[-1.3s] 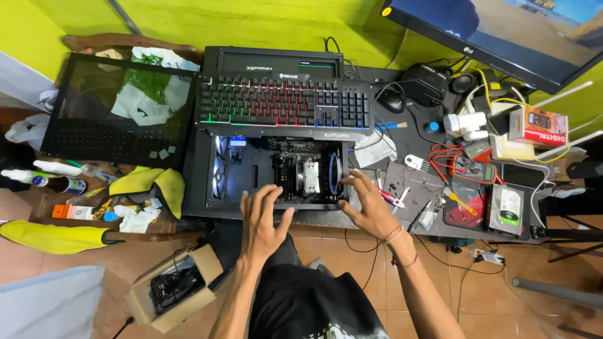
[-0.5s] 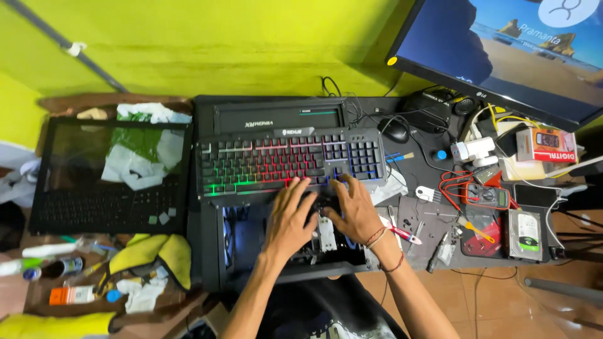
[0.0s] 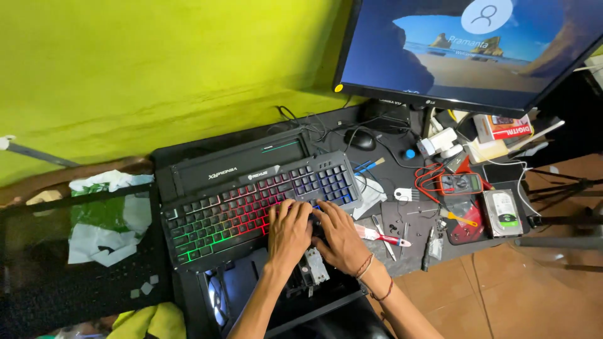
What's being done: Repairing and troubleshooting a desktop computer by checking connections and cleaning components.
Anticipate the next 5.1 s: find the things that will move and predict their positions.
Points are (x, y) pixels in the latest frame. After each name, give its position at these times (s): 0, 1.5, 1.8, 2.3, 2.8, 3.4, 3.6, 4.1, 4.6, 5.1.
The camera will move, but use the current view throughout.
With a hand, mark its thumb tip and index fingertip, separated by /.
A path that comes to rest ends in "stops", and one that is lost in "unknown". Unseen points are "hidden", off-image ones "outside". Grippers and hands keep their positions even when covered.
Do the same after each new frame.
white toothbrush: (383, 237) (383, 237) (383, 237) (383, 237) (383, 237) (383, 237) (383, 237) (377, 224) (382, 216) (379, 166)
red-handled paintbrush: (381, 236) hidden hidden hidden hidden (397, 239) (396, 241) (367, 237) (369, 241) (371, 245)
left hand: (309, 224)/(310, 213) (317, 218)/(317, 201) (316, 216)/(317, 200) (325, 200)/(323, 178) (347, 181)/(342, 176) (416, 226)/(414, 222) (408, 231)/(401, 227) (382, 237)/(372, 235) (383, 229)/(377, 231) (348, 177)/(334, 157)
right hand: (315, 242)/(313, 213) (334, 217)/(339, 175) (334, 216)/(340, 175) (337, 215)/(342, 175) (360, 200)/(368, 169) (415, 238)/(414, 230) (405, 247)/(404, 241) (379, 231)/(381, 230) (386, 220)/(386, 221) (383, 170)/(381, 168)

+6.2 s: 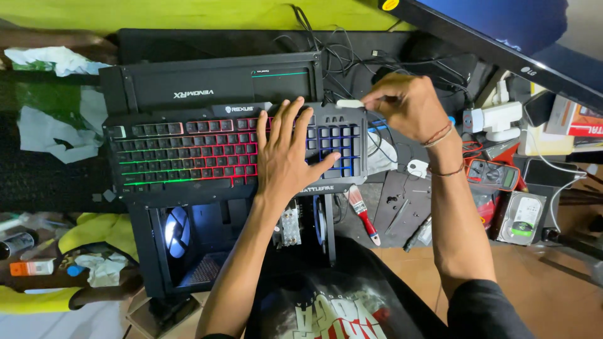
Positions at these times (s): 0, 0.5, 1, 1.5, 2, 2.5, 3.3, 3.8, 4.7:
white toothbrush: (358, 104) (350, 123) (348, 121) (346, 110) (342, 120) (362, 117) (362, 124) (341, 122) (343, 109)
right hand: (360, 112)/(359, 108) (356, 123)/(353, 119) (352, 121)/(349, 117) (352, 110)/(348, 108) (350, 113)/(344, 112) (368, 118)/(363, 113) (365, 126)/(361, 118) (351, 122)/(346, 115) (351, 111)/(349, 106)

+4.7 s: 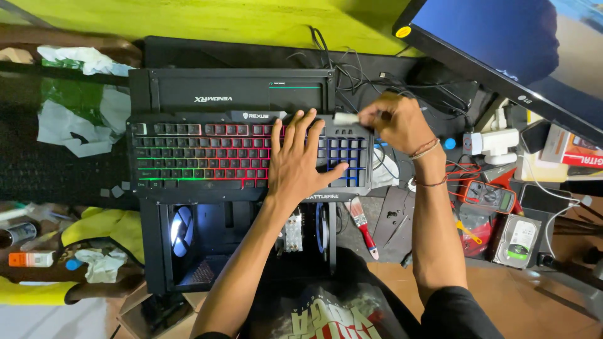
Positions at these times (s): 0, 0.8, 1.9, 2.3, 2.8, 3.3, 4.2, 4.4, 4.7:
white toothbrush: (354, 119) (382, 138) (379, 194) (383, 132) (367, 116) (353, 139) (360, 141) (376, 120) (366, 135)
left hand: (346, 162)/(323, 123) (353, 171)/(327, 126) (352, 173)/(326, 128) (351, 174)/(326, 129) (350, 173)/(324, 127) (352, 172)/(325, 128) (323, 138)/(321, 124) (319, 138)/(321, 123) (316, 138)/(320, 124)
right hand: (361, 122)/(359, 117) (386, 145)/(385, 144) (381, 197)/(381, 196) (389, 139)/(389, 141) (369, 126)/(367, 125) (358, 138)/(357, 134) (369, 146)/(363, 142) (388, 131)/(383, 127) (378, 139)/(371, 135)

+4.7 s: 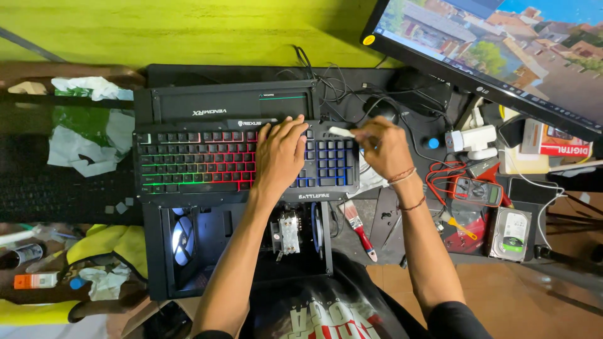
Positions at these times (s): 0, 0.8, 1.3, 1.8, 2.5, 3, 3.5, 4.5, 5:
white toothbrush: (349, 134) (345, 136) (381, 136) (376, 186) (364, 203) stops
black computer mouse: (381, 108) (381, 108) (381, 108) (381, 108) (381, 108) (384, 112) (378, 133) (380, 144) (386, 143)
left hand: (303, 139)/(307, 127) (303, 139)/(307, 126) (328, 150)/(318, 129) (371, 198)/(371, 180) (350, 189)/(356, 175) (353, 189)/(351, 160) (355, 177)/(352, 149) (352, 178)/(350, 150) (351, 181)/(349, 153)
right hand: (360, 138)/(353, 134) (351, 138)/(345, 132) (391, 149)/(383, 134) (381, 194)/(376, 184) (373, 199)/(376, 189) (378, 134)/(381, 104) (373, 146)/(386, 131) (372, 157)/(389, 139) (380, 156)/(389, 138)

